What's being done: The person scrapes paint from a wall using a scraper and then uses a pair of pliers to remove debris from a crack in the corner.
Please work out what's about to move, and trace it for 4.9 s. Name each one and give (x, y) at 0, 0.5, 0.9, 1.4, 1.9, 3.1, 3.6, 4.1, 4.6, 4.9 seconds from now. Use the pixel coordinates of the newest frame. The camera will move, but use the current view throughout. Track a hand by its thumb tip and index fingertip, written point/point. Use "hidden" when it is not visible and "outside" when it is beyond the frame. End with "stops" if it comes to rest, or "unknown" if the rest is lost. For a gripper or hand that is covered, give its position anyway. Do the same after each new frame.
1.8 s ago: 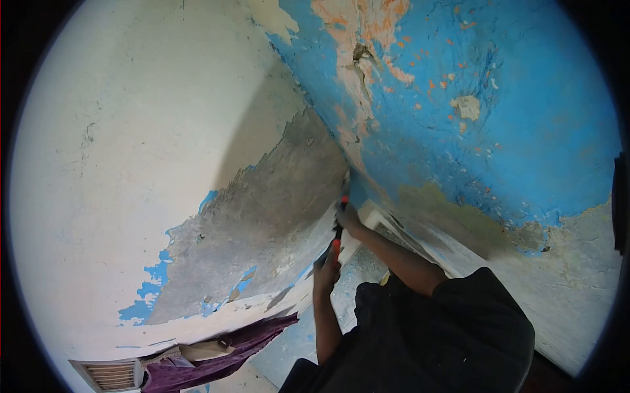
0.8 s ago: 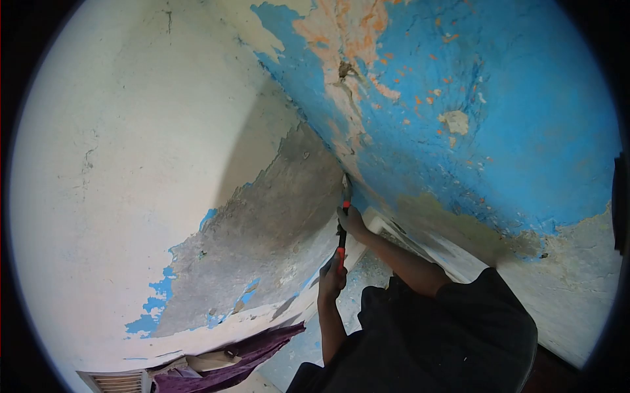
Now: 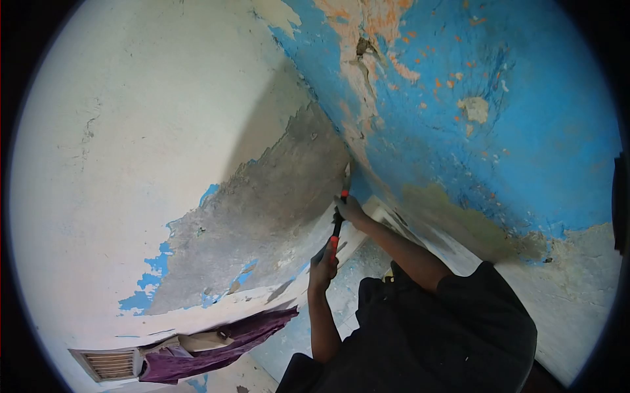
long scraper with red and black handle: (339, 217) (345, 218) (339, 216) (339, 212) (341, 210) (331, 208) (330, 206) (325, 205) (314, 198) (308, 198)
left hand: (331, 245)/(338, 247) (338, 248)/(346, 250) (331, 251)/(343, 249) (330, 246)/(340, 250) (331, 243)/(343, 249) (323, 248)/(334, 247) (324, 244)/(335, 242) (314, 247)/(329, 244) (302, 256)/(313, 242) (291, 255)/(299, 238)
right hand: (339, 199)/(342, 206) (336, 197)/(342, 206) (338, 183)/(336, 198) (338, 179)/(336, 193) (333, 182)/(337, 191) (330, 169)/(322, 180) (328, 166)/(323, 177) (321, 164)/(316, 174) (310, 152)/(306, 162) (308, 143)/(302, 156)

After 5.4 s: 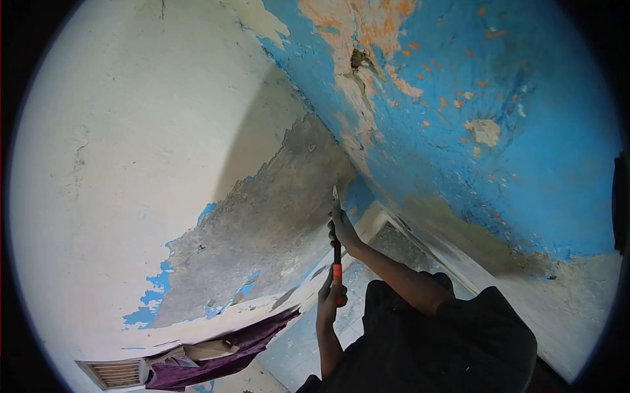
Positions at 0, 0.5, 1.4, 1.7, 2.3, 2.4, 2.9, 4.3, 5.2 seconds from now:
long scraper with red and black handle: (337, 246) (344, 229) (341, 243) (343, 241) (342, 239) (347, 229) (345, 239) (350, 227) (351, 224)
left hand: (336, 279)/(335, 269) (341, 261)/(336, 252) (343, 272)/(338, 263) (345, 270)/(340, 261) (343, 266)/(341, 258) (346, 261)/(344, 253) (347, 268)/(342, 259) (345, 264)/(344, 258) (348, 252)/(349, 246)
right hand: (332, 209)/(330, 215) (349, 195)/(342, 204) (342, 209)/(336, 218) (343, 207)/(337, 216) (343, 204)/(335, 214) (349, 197)/(341, 206) (339, 206)/(338, 215) (346, 193)/(348, 204) (347, 191)/(350, 202)

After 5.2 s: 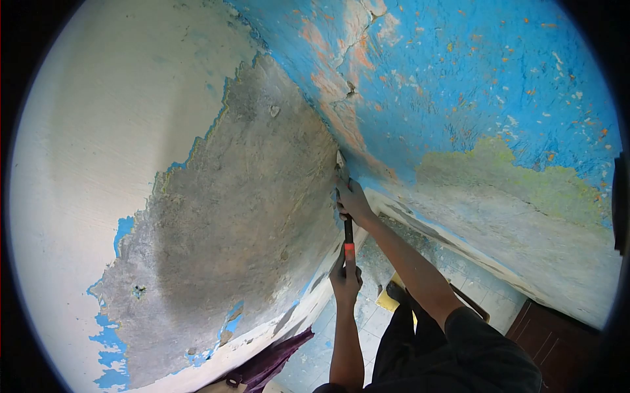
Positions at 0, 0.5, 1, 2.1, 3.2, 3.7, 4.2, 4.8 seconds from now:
long scraper with red and black handle: (348, 218) (330, 238) (336, 240) (335, 243) (337, 237) (346, 232) stops
left hand: (351, 256)/(350, 247) (332, 277)/(335, 269) (345, 281)/(343, 273) (343, 287)/(344, 279) (340, 275)/(346, 267) (353, 266)/(359, 263) (354, 266)/(361, 263) (349, 268)/(352, 265)
right hand: (335, 176)/(341, 190) (319, 196)/(322, 210) (318, 196)/(323, 212) (315, 198)/(319, 214) (322, 199)/(329, 209) (328, 196)/(335, 207) stops

